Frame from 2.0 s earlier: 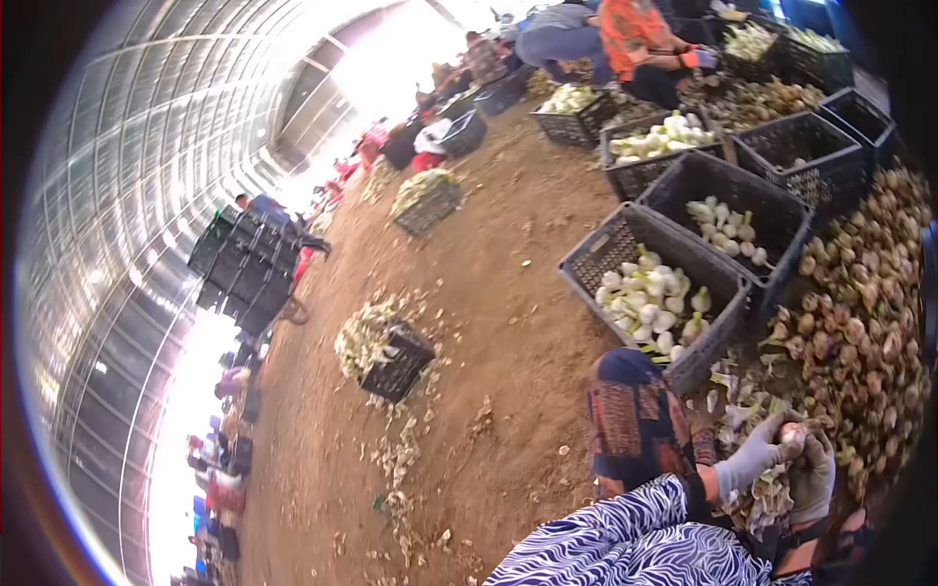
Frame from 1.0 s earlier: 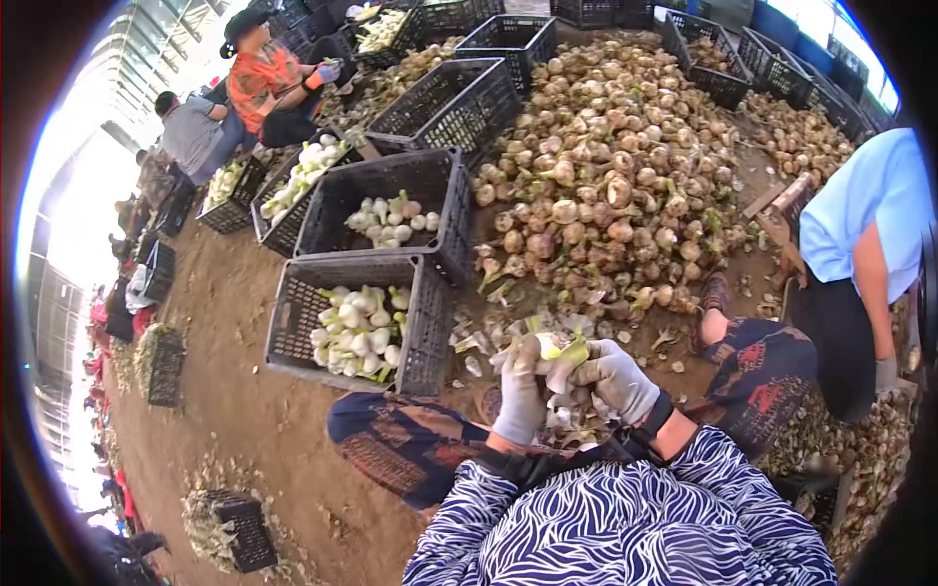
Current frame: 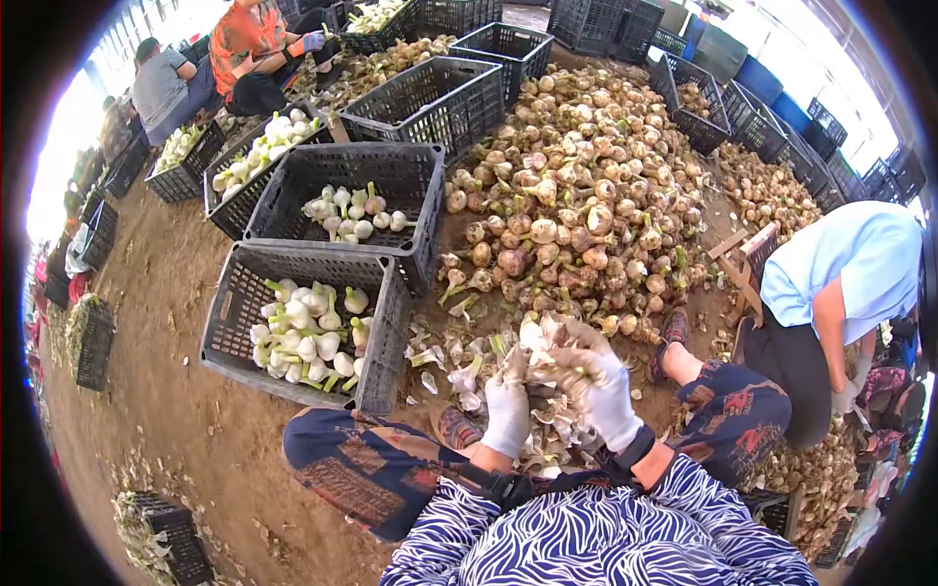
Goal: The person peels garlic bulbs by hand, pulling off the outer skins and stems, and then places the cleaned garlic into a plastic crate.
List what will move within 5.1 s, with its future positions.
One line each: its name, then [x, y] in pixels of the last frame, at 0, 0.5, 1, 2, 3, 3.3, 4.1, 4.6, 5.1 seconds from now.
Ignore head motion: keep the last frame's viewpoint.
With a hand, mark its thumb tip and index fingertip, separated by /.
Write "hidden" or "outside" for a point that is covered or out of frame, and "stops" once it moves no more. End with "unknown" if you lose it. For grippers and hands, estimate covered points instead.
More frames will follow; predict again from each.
small garlic bulb: [539, 352] [586, 384] [595, 375] hidden hidden hidden hidden hidden hidden
large garlic bulb: hidden hidden hidden [540, 364] [526, 359] [523, 362] [520, 367] [572, 414] [531, 349]
left hand: [520, 353]/[539, 366] [559, 359]/[578, 357] [590, 417]/[596, 413] [556, 367]/[523, 318] [499, 345]/[543, 346] [511, 349]/[529, 347] [511, 348]/[529, 352] [576, 398]/[596, 403] [497, 348]/[523, 359]
right hand: [559, 372]/[555, 352] [616, 354]/[597, 311] [596, 345]/[599, 304] [560, 323]/[555, 321] [566, 366]/[556, 358] [552, 381]/[541, 375] [549, 364]/[554, 351] [532, 369]/[523, 349] [543, 364]/[537, 336]

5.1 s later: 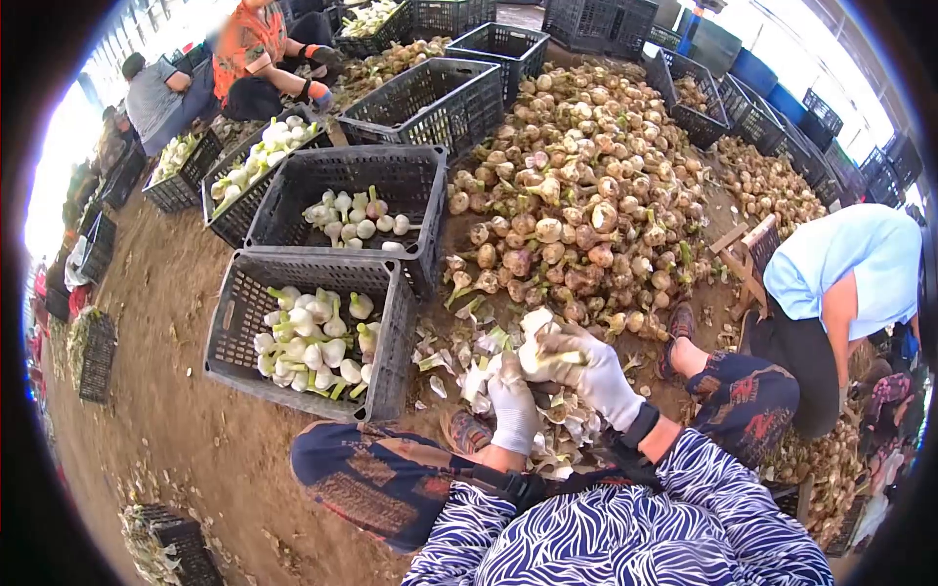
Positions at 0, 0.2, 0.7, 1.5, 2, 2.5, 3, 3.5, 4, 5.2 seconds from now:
small garlic bulb: hidden [570, 343] [435, 316] [396, 247] [396, 247] [396, 247] [396, 247] [396, 247] [396, 247] hidden
large garlic bulb: [539, 352] [566, 305] [336, 343] [336, 343] hidden hidden hidden hidden hidden hidden
garlic bulb with green stem: hidden hidden hidden [548, 330] [574, 352] [565, 375] [564, 377] [553, 371] [564, 364] [575, 390]
left hand: [508, 353]/[534, 362] [509, 363]/[531, 367] [481, 362]/[512, 350] [512, 348]/[500, 347] [588, 364]/[567, 332] [573, 382]/[564, 354] [570, 387]/[559, 351] [552, 369]/[545, 352] [530, 363]/[552, 355] [572, 396]/[577, 374]
right hand: [556, 368]/[549, 339] [603, 290]/[562, 301] [471, 330]/[469, 305] [562, 330]/[562, 325] [596, 334]/[582, 332] [599, 365]/[583, 361] [588, 360]/[578, 358] [579, 357]/[575, 348] [588, 377]/[578, 350] [601, 375]/[591, 372]

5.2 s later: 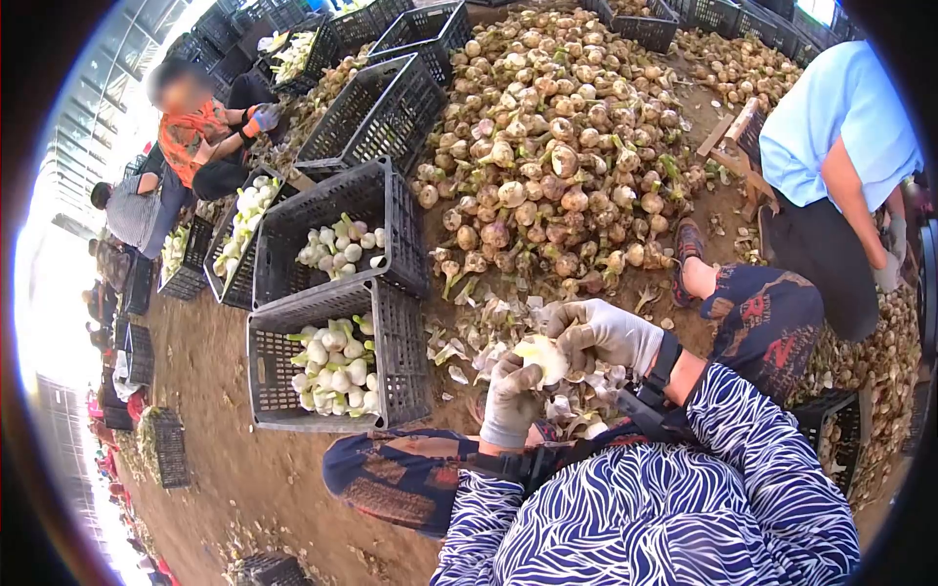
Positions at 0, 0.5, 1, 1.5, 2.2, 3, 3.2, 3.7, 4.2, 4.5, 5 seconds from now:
garlic bulb with green stem: [539, 360] [542, 352] [531, 354] [494, 366] [515, 359] [510, 351] [509, 352] hidden hidden hidden hidden
purple-tinged garlic bulb: hidden hidden hidden hidden hidden hidden hidden [572, 283] [521, 312] [509, 340] [502, 345]
left hand: [534, 369]/[542, 343] [540, 363]/[533, 326] [504, 336]/[540, 329] [472, 349]/[502, 315] [482, 345]/[502, 315] [510, 347]/[484, 320] [467, 351]/[480, 319] [435, 323]/[450, 313] [538, 321]/[513, 297] [513, 346]/[510, 325] [521, 358]/[491, 323]
right hand: [559, 341]/[555, 338] [564, 332]/[559, 324] [552, 359]/[545, 349] [589, 339]/[576, 327] [523, 347]/[528, 336] [535, 351]/[534, 347] [554, 356]/[558, 351] [587, 289]/[587, 282] [535, 292]/[533, 298] [527, 329]/[522, 328] [521, 332]/[509, 329]

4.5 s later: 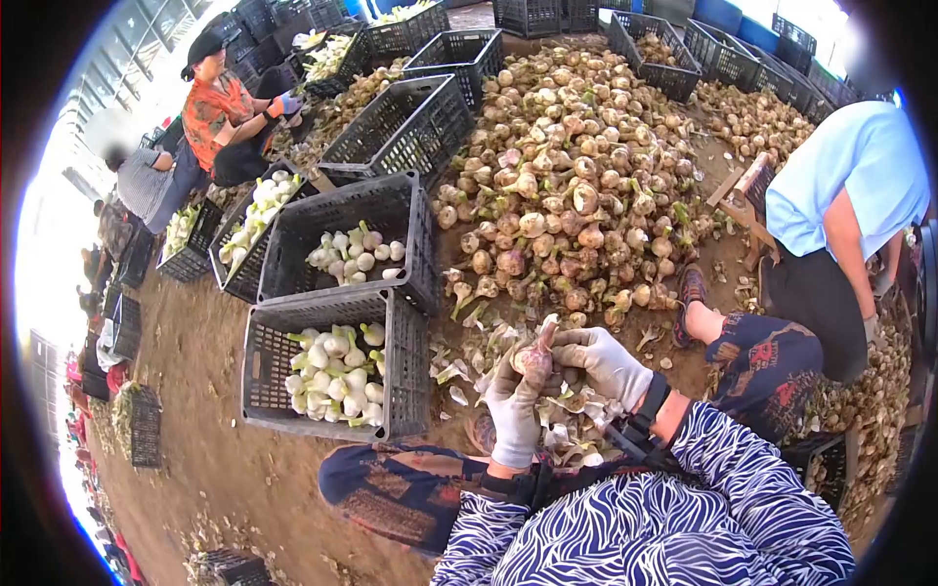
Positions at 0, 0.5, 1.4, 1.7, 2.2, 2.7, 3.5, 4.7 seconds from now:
purple-tinged garlic bulb: [532, 360] [527, 364] [521, 364] [525, 351] [545, 388] [551, 387] [558, 401] [512, 383]
left hand: [537, 366]/[533, 347] [546, 377]/[517, 342] [517, 365]/[526, 356] [493, 353]/[526, 343] [516, 364]/[553, 370] [535, 361]/[553, 378] [551, 370]/[557, 385] [484, 375]/[505, 327]
right hand: [552, 351]/[544, 350] [549, 352]/[535, 349] [548, 353]/[546, 350] [557, 359]/[549, 348] [586, 338]/[576, 337] [593, 371]/[592, 355] [576, 388]/[578, 377] [607, 420]/[607, 408]

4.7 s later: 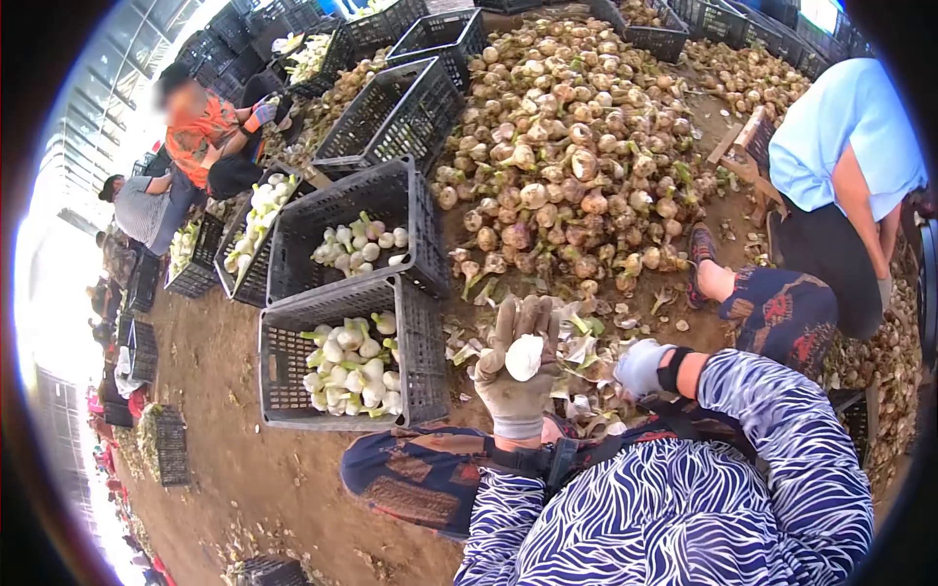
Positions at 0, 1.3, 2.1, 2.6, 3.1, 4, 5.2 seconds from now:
purple-tinged garlic bulb: [525, 357] [518, 359] [552, 360] [551, 361] [560, 355] hidden hidden
garlic bulb with green stem: hidden hidden hidden hidden [549, 318] [579, 339] [570, 330]
left hand: [496, 351]/[513, 300] [502, 343]/[503, 336] [532, 337]/[541, 333] [532, 338]/[534, 330] [540, 327]/[538, 321] [590, 344]/[566, 321] [570, 325]/[562, 310]
right hand: [626, 387]/[625, 375] [577, 301]/[582, 302] [578, 302]/[584, 302] [540, 306]/[524, 299] [547, 311]/[540, 307] [597, 327]/[587, 322] [585, 319]/[577, 309]

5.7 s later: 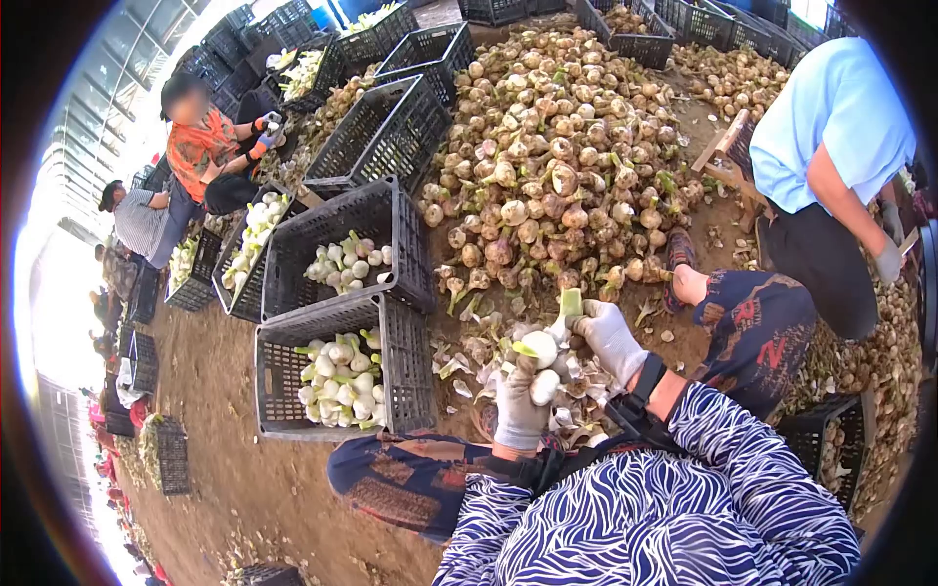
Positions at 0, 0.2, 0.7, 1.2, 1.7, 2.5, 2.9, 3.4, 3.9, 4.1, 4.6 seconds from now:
purple-tinged garlic bulb: [544, 387] [540, 398] [536, 403] [535, 400] [529, 391] [520, 389] [475, 354] hidden hidden hidden hidden
garlic bulb with green stem: [538, 349] [543, 361] [544, 365] [542, 364] [534, 341] [520, 359] [469, 327] hidden hidden hidden hidden
brown-skinned garlic bulb: hidden hidden hidden hidden hidden hidden hidden hidden [553, 294] [545, 293] [530, 356]
left hand: [524, 357]/[538, 335] [529, 374]/[547, 343] [523, 374]/[543, 355] [521, 372]/[539, 353] [522, 357]/[524, 336] [491, 349]/[517, 344] [441, 326]/[457, 317] [528, 247]/[528, 243] [555, 294]/[548, 276] [542, 306]/[531, 275] [545, 371]/[519, 328]
right hand: [568, 321]/[562, 317] [575, 307]/[572, 295] [551, 374]/[554, 351] [557, 363]/[550, 347] [558, 349]/[557, 335] [547, 353]/[538, 328] [614, 373]/[598, 366] [714, 136]/[706, 140] [667, 178]/[661, 184] [603, 256]/[607, 254] [531, 355]/[523, 336]

